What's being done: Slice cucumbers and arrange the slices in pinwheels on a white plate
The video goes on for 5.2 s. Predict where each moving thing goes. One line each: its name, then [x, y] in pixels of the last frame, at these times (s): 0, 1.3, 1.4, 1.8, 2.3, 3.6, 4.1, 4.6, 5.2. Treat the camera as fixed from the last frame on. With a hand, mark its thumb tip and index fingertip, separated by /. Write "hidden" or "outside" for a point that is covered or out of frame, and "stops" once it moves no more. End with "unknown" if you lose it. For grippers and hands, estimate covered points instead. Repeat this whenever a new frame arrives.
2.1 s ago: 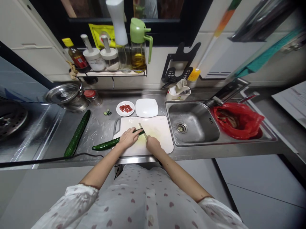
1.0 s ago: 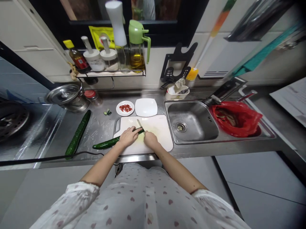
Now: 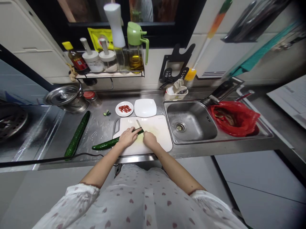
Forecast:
kitchen knife with black handle: [144, 134] [145, 134] [145, 134] [147, 135] [149, 134] [154, 138] [154, 136] [156, 135] [156, 133]
thin round cucumber slice: hidden hidden hidden hidden hidden [145, 132] [126, 121] [124, 120] [123, 120]
left hand: [137, 134]/[141, 129] [137, 136]/[141, 130] [136, 136]/[141, 131] [137, 136]/[140, 129] [138, 135]/[138, 128] [144, 131]/[144, 130] [125, 120]/[124, 121] [122, 119]/[122, 120] [126, 122]/[126, 121]
right hand: [147, 137]/[145, 135] [149, 138]/[147, 137] [149, 138]/[147, 137] [150, 137]/[148, 136] [152, 137]/[152, 137] [152, 139]/[149, 135] [158, 139]/[156, 135] [159, 138]/[158, 134] [158, 135]/[157, 133]

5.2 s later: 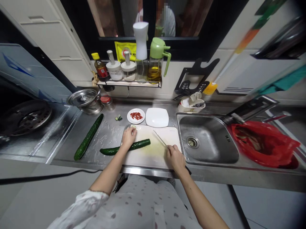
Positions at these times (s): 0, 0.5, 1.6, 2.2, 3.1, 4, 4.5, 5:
kitchen knife with black handle: [166, 146] [159, 146] [154, 147] [152, 146] stops
left hand: [136, 130]/[136, 129] [148, 144]/[149, 140] stops
right hand: [169, 149]/[168, 147] [159, 148]/[160, 149] [155, 150]/[155, 148] [155, 151]/[154, 149] [155, 153]/[153, 150] [155, 154]/[153, 151] [153, 152]/[151, 148] [154, 154]/[152, 151]

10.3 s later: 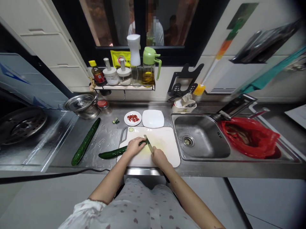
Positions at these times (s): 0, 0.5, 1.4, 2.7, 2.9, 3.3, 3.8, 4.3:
kitchen knife with black handle: [152, 149] [155, 147] [159, 147] [162, 148] [162, 148] [163, 146] [164, 145] [161, 146]
thin round cucumber slice: hidden hidden [149, 141] [134, 130] stops
left hand: [145, 143]/[147, 140] [144, 141]/[146, 138] [148, 139]/[148, 135] [132, 129]/[132, 129] [131, 128]/[132, 129] [134, 130]/[132, 129] [140, 139]/[139, 137] [135, 148]/[137, 140]
right hand: [155, 153]/[153, 151] [158, 151]/[156, 150] [159, 148]/[155, 143] [167, 152]/[162, 146] [167, 152]/[162, 145] [167, 150]/[164, 145] [165, 148]/[164, 146] [163, 149]/[161, 146]

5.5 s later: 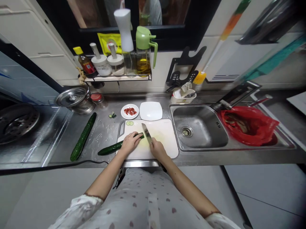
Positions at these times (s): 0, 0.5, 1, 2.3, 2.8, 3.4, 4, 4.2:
right hand: [152, 143]/[151, 141] [149, 143]/[148, 141] [149, 144]/[148, 142] [151, 148]/[148, 145] [151, 150]/[148, 146] [148, 146]/[146, 142] stops

